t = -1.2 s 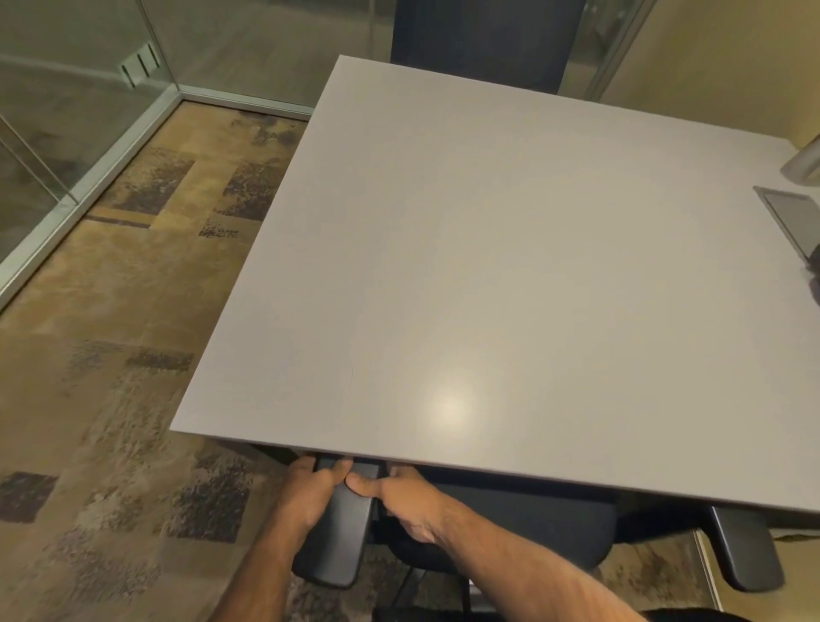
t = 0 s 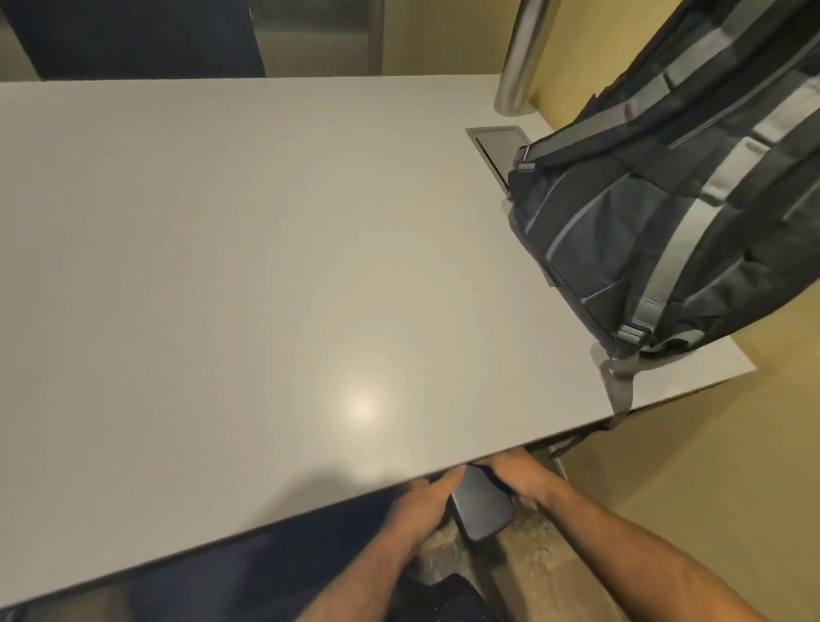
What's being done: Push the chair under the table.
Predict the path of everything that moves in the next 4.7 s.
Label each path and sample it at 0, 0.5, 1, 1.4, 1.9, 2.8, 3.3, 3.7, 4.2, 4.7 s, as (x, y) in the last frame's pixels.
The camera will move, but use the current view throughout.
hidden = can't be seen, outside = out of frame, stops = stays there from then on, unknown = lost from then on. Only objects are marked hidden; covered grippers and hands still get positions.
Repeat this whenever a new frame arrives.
black office chair with armrests: (320, 571) (320, 576) (320, 580) (289, 601) outside hidden hidden outside outside outside

